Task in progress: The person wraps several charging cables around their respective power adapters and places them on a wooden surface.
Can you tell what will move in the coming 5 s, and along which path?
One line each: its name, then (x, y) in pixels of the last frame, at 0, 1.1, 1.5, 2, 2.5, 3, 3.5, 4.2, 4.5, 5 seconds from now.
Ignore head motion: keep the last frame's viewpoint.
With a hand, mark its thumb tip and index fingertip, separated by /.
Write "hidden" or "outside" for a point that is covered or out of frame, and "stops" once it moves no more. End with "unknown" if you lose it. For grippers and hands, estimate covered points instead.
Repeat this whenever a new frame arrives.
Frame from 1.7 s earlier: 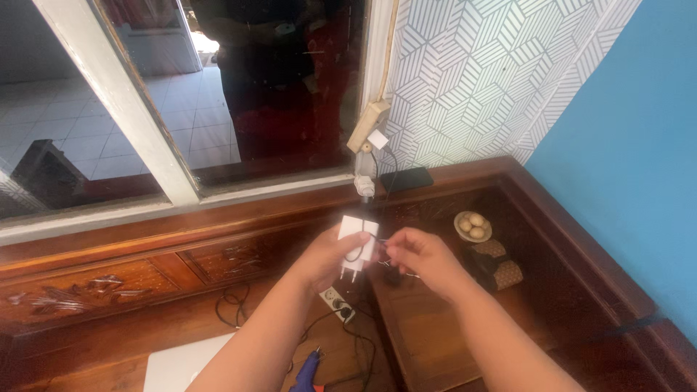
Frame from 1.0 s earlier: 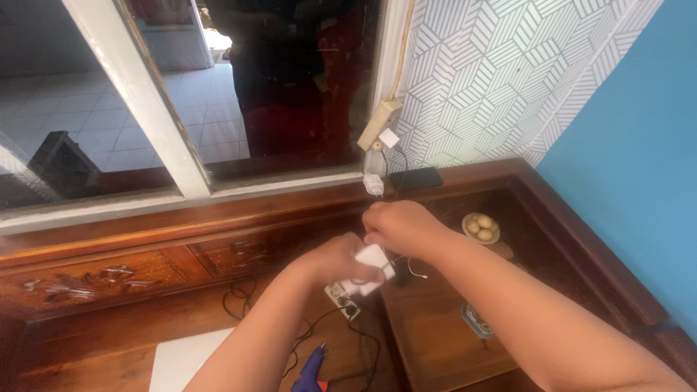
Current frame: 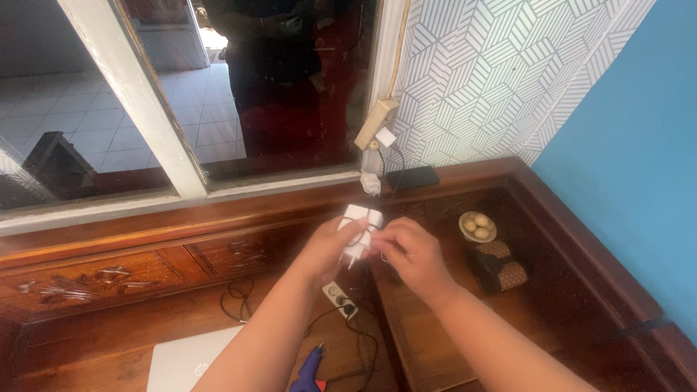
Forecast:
white power adapter with black cable: (358, 231) (355, 246) (365, 232) (368, 222) (362, 213) (366, 225) (367, 232) (372, 231) (374, 229) (372, 221)
left hand: (363, 220)/(370, 223) (375, 248)/(371, 235) (369, 230)/(374, 216) (356, 202)/(367, 199) (354, 203)/(356, 193) (356, 207)/(360, 205) (368, 215)/(379, 212) (366, 216)/(367, 210) (379, 220)/(369, 205) (368, 217)/(373, 196)
right hand: (379, 244)/(375, 237) (365, 235)/(358, 228) (373, 223)/(366, 215) (389, 217)/(394, 207) (373, 233)/(378, 208) (381, 222)/(379, 212) (376, 220)/(379, 214) (379, 237)/(384, 230) (382, 241)/(393, 238) (385, 243)/(395, 246)

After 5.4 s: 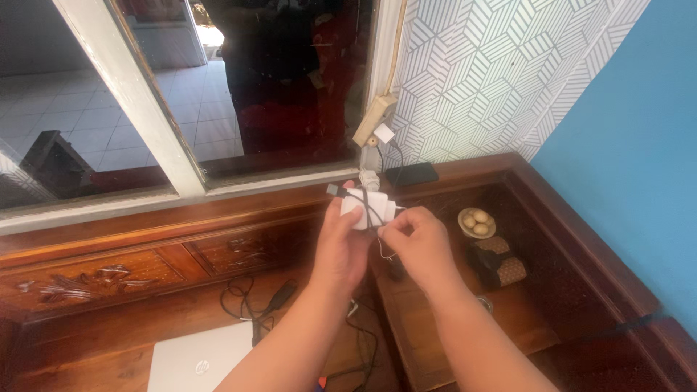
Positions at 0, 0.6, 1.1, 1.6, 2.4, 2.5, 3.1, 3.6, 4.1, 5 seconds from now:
white power adapter with black cable: (368, 209) (366, 214) (364, 207) (364, 207) (367, 198) (359, 195) (347, 186) (351, 178) stops
left hand: (357, 211)/(353, 183) (350, 209)/(354, 193) (339, 211)/(350, 190) (361, 212)/(350, 194) (342, 217)/(335, 219) (332, 222)/(326, 222) (332, 198)/(331, 196) (337, 192)/(342, 189) stops
right hand: (383, 230)/(392, 232) (389, 228)/(392, 225) (393, 218)/(398, 218) (405, 209)/(406, 202) (381, 219)/(379, 218) (369, 214)/(368, 215) (352, 208)/(352, 209) (353, 206)/(352, 206) stops

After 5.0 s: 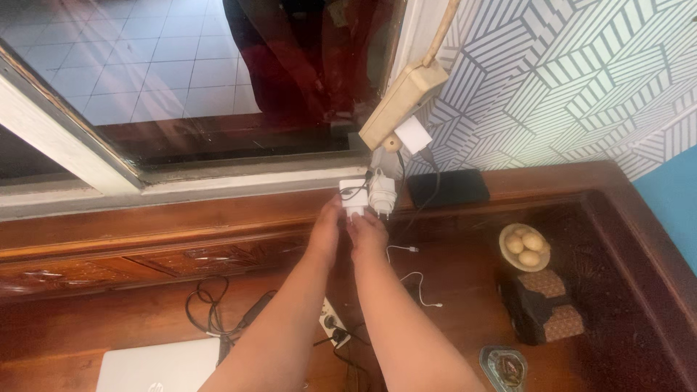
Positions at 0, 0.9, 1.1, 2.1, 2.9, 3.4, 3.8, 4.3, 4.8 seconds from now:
short white USB cable: (417, 273) (417, 273) (417, 273) (435, 263) (362, 320) outside outside (268, 390) outside
left hand: (335, 202)/(341, 194) (366, 345)/(373, 342) (373, 345)/(378, 342) (373, 334)/(373, 322) (355, 342)/(373, 345) (360, 362)/(414, 324) outside/(412, 322) (191, 271)/(268, 301) (172, 285)/(220, 306)
right hand: (354, 215)/(358, 209) (424, 311)/(429, 314) (423, 298)/(430, 310) (462, 276)/(458, 269) (509, 391)/(492, 323) (424, 385)/(424, 341) (390, 389)/(401, 361) outside outside

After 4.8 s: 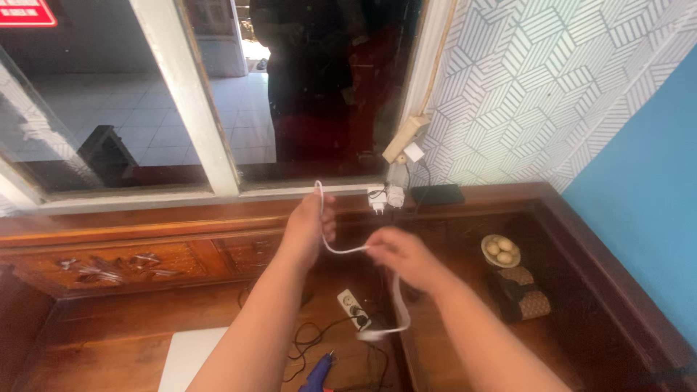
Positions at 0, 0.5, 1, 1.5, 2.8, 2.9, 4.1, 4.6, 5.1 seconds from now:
short white USB cable: (348, 250) (368, 214) (368, 208) (367, 200) (374, 232) (381, 228) (387, 236) (392, 243) (400, 239)
left hand: (321, 191)/(335, 203) (354, 191)/(375, 218) (353, 187)/(369, 203) (373, 195)/(377, 202) (381, 220)/(398, 222) (389, 230)/(400, 237) (388, 236)/(402, 245) (394, 239)/(409, 251) (400, 241)/(414, 249)
right hand: (366, 252)/(364, 250) (370, 187)/(373, 180) (382, 212)/(379, 206) (390, 214)/(399, 218) (400, 211)/(402, 186) (392, 220)/(383, 190) (398, 218)/(389, 209) (410, 216)/(404, 224) (410, 219)/(407, 216)

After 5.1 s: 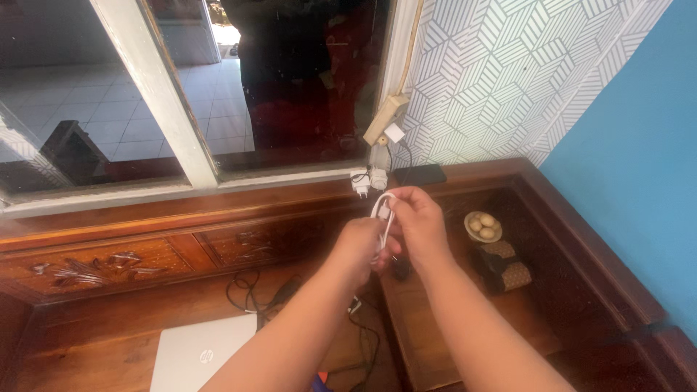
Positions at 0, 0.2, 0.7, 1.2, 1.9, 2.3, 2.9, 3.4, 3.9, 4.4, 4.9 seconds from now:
short white USB cable: (382, 221) (375, 217) (382, 217) (381, 210) (378, 205) (371, 204) (372, 204) (394, 227) (398, 242) (391, 221) (386, 193)
left hand: (382, 223)/(397, 230) (378, 218)/(396, 228) (382, 212)/(394, 220) (379, 206)/(389, 210) (386, 207)/(382, 212) (374, 204)/(381, 208) (372, 205)/(383, 214) (393, 241)/(391, 235) (397, 254)/(387, 255) (383, 241)/(387, 249) (381, 219)/(391, 220)
right hand: (391, 201)/(388, 198) (395, 198)/(385, 194) (398, 203)/(395, 193) (395, 208)/(389, 193) (399, 205)/(392, 199) (386, 205)/(384, 194) (380, 204)/(378, 195) (394, 224)/(382, 218) (407, 228)/(402, 230) (389, 232)/(390, 221) (387, 227)/(385, 224)

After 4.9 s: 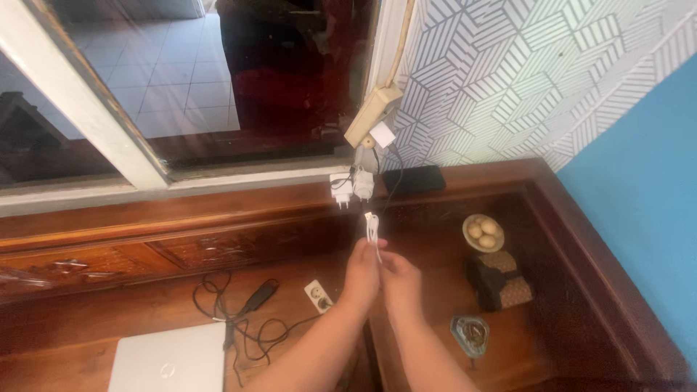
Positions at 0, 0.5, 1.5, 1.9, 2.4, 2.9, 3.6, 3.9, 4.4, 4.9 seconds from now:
short white USB cable: (372, 233) (327, 193) (330, 192) (327, 189) (331, 191) (329, 185) (329, 185) (329, 185) (329, 185) hidden
black power adapter with wrapped cord: (392, 280) (392, 280) (392, 280) (392, 280) (392, 280) (389, 286) (387, 302) (365, 312) (353, 270) (385, 222)
left hand: (368, 247)/(381, 248) (328, 209)/(329, 209) (318, 200)/(316, 193) (318, 195)/(318, 190) (318, 194)/(315, 188) (360, 314)/(362, 302) (386, 316)/(369, 292) (366, 321)/(360, 299) (347, 311)/(341, 249) (301, 247)/(309, 237)
right hand: (375, 260)/(373, 254) (334, 224)/(336, 216) (383, 295)/(385, 295) (387, 307)/(389, 307) (394, 307)/(396, 307) (384, 297)/(395, 294) (389, 302)/(383, 310) (418, 288)/(403, 300) (376, 325)/(398, 247) (357, 301)/(396, 201)

